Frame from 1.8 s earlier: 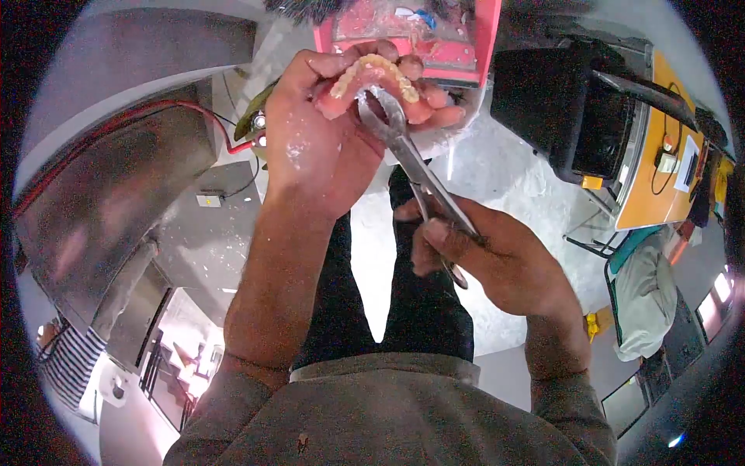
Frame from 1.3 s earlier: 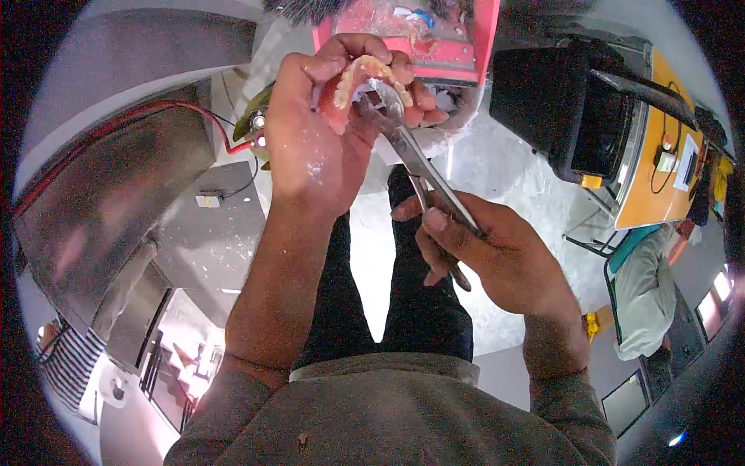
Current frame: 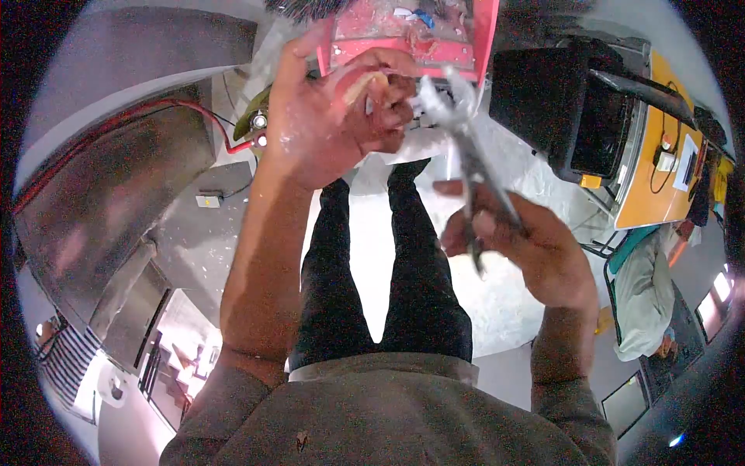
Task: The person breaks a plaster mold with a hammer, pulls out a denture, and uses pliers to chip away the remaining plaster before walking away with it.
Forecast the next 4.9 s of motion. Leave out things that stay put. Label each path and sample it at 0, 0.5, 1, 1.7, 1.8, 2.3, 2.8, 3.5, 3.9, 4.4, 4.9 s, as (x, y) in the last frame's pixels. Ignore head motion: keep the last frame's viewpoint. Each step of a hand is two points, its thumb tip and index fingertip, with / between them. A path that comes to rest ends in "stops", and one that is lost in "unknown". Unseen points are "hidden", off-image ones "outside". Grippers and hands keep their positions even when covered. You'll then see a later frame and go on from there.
pink U-shaped lower denture: (359, 91) (370, 91) (368, 98) (386, 107) (392, 106) (383, 96) (376, 94) (375, 87) (388, 78) (383, 80) (378, 86)
metal pliers: (469, 157) (456, 138) (448, 155) (464, 156) (464, 149) (452, 147) (448, 141) (452, 145) (471, 120) (433, 49) (443, 55)
left hand: (324, 30)/(406, 67) (384, 111)/(367, 59) (400, 125)/(368, 67) (401, 125)/(386, 72) (415, 128)/(396, 74) (391, 121)/(379, 66) (398, 121)/(381, 66) (407, 117)/(377, 63) (409, 101)/(393, 66) (397, 91)/(399, 77) (394, 91)/(399, 78)
right hand: (482, 209)/(454, 187) (464, 184)/(463, 167) (466, 190)/(470, 150) (464, 202)/(452, 200) (462, 199)/(448, 196) (457, 179)/(464, 145) (446, 186)/(443, 166) (458, 174)/(463, 158) (463, 159)/(466, 136) (420, 83)/(425, 73) (412, 83)/(419, 67)

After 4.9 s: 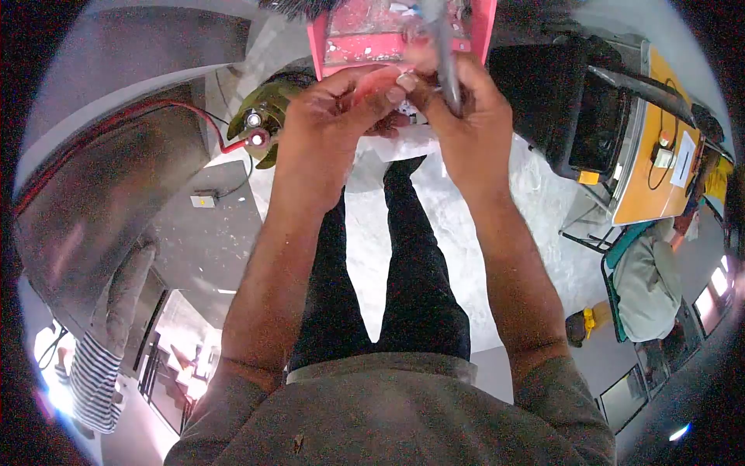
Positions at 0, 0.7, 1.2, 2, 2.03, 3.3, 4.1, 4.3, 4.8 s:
pink U-shaped lower denture: (378, 84) (382, 74) (389, 75) (406, 70) (408, 72) (362, 82) hidden hidden outside
metal pliers: (445, 52) (456, 52) (477, 52) (487, 66) (485, 66) (456, 9) (605, 113) (605, 113) hidden
pink upper partial denture: (421, 36) (421, 36) (421, 36) (421, 36) (421, 36) hidden (551, 242) (570, 293) outside
left hand: (395, 89)/(400, 76) (379, 73)/(391, 65) (364, 59)/(394, 59) (392, 77)/(387, 54) (391, 81)/(386, 58) (336, 64)/(365, 68) unknown
right hand: (413, 81)/(420, 64) (417, 80)/(424, 73) (427, 83)/(431, 75) (440, 92)/(447, 86) (437, 94)/(444, 89) (423, 35)/(428, 27) (568, 217)/(548, 216) (593, 262)/(578, 262) outside

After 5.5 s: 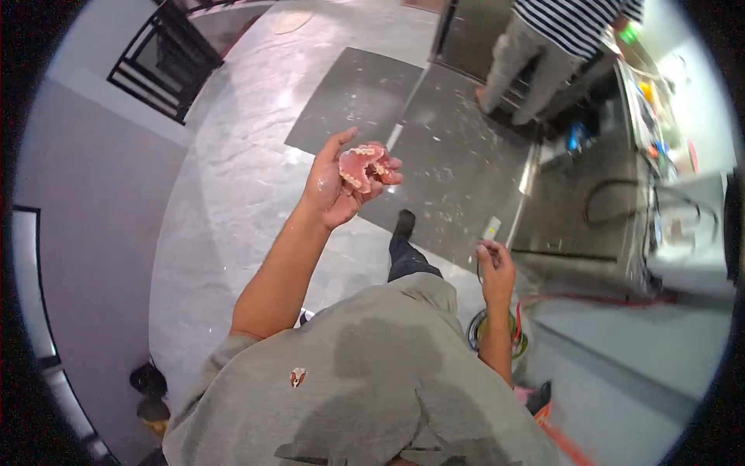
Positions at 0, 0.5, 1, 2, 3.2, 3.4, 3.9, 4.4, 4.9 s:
pink U-shaped lower denture: (381, 171) (297, 11) outside outside outside outside outside outside outside
pink upper partial denture: (359, 167) outside outside outside outside stops
left hand: (353, 120)/(383, 144) outside/(317, 1) outside outside outside outside outside outside outside
right hand: (479, 242)/(482, 233) outside outside outside outside outside outside outside outside

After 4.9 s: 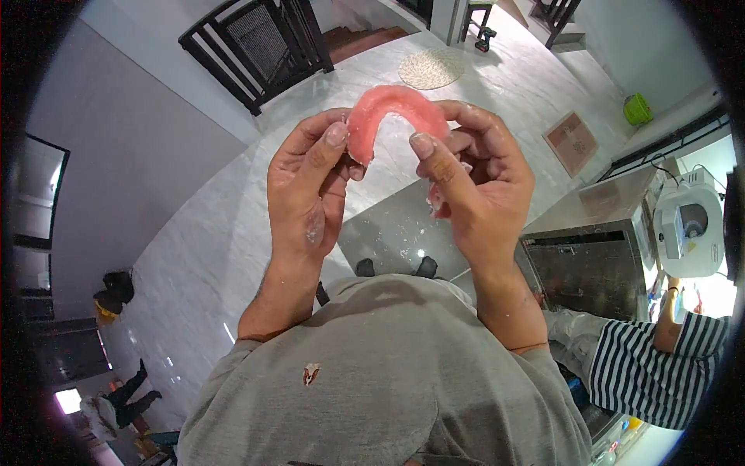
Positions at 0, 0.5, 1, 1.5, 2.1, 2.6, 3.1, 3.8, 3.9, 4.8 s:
pink U-shaped lower denture: (393, 112) (371, 142) (369, 176) (353, 174) (360, 151) (338, 158) (423, 111) hidden hidden (550, 9)
pink upper partial denture: (439, 199) (428, 201) (436, 211) (447, 222) hidden hidden (535, 203) hidden hidden (555, 11)
left hand: (327, 126)/(346, 110) (356, 166)/(332, 116) (354, 184)/(326, 99) (298, 170)/(362, 107) (323, 108)/(383, 124) (320, 102)/(383, 132) (422, 82)/(449, 105) (376, 176)/(376, 173) (370, 175)/(367, 175) outside/(554, 8)
right hand: (418, 144)/(431, 109) (404, 160)/(416, 125) (416, 191)/(420, 179) (387, 229)/(378, 216) (389, 174)/(411, 119) (364, 199)/(381, 156) (549, 180)/(537, 181) (515, 260)/(514, 267) (519, 274)/(518, 278) (559, 11)/(558, 11)

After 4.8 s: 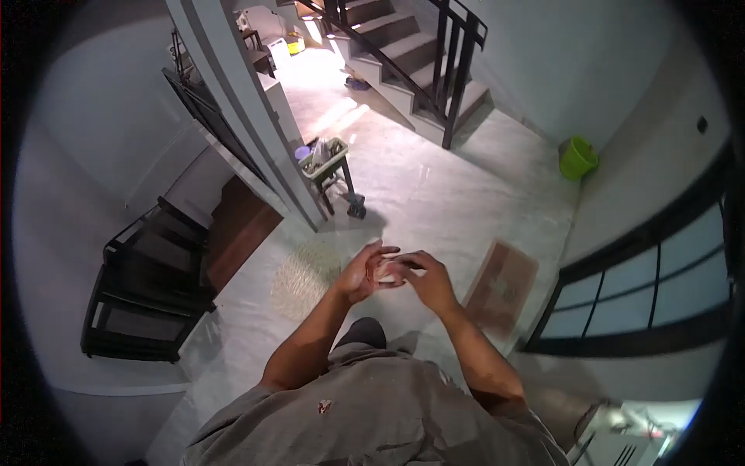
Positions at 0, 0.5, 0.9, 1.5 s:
pink U-shaped lower denture: (382, 274) (356, 126) (348, 77) (306, 35)
pink upper partial denture: (396, 269) (339, 121) (319, 70) (305, 34)
left hand: (379, 243)/(396, 247) (373, 104)/(376, 105) (343, 69)/(347, 71) (300, 32)/(305, 31)
right hand: (403, 267)/(404, 254) (483, 257)/(485, 263) (471, 193)/(475, 194) (391, 61)/(391, 62)

